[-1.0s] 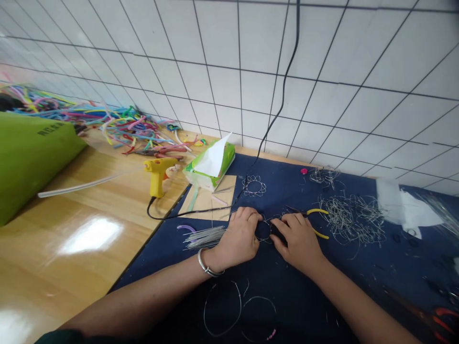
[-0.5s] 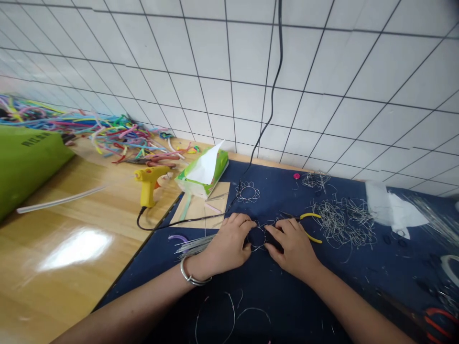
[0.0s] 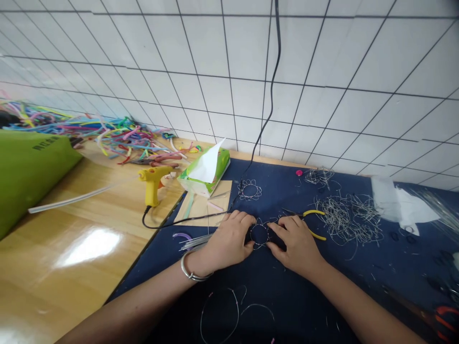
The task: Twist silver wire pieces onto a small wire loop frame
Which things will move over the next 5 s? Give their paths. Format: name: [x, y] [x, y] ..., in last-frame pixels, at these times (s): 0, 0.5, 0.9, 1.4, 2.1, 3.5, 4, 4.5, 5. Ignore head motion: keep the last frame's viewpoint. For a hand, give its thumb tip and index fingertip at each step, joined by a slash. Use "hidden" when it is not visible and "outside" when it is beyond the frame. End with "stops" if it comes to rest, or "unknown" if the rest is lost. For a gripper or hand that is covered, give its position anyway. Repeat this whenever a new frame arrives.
small silver wire loop frame with petals: [260, 234] [260, 235] [260, 237] [260, 236] [262, 240] [262, 241] [263, 241] [262, 242] [261, 248]
left hand: [252, 240]/[258, 225] [253, 243]/[250, 233] [253, 243]/[251, 234] [252, 240]/[253, 229] [253, 236]/[258, 232] [260, 242]/[267, 228] [258, 239]/[263, 223] [259, 241]/[263, 225] [261, 238]/[260, 237]

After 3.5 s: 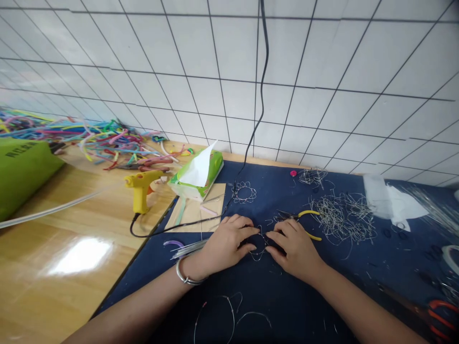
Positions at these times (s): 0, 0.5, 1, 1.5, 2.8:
left hand: [255, 246]/[262, 231] [253, 242]/[258, 226] [254, 244]/[258, 227] [256, 242]/[255, 240] [257, 235]/[258, 237]
right hand: [272, 246]/[268, 236] [272, 247]/[269, 235] [272, 247]/[268, 232] [272, 248]/[267, 234] [272, 255]/[269, 247]

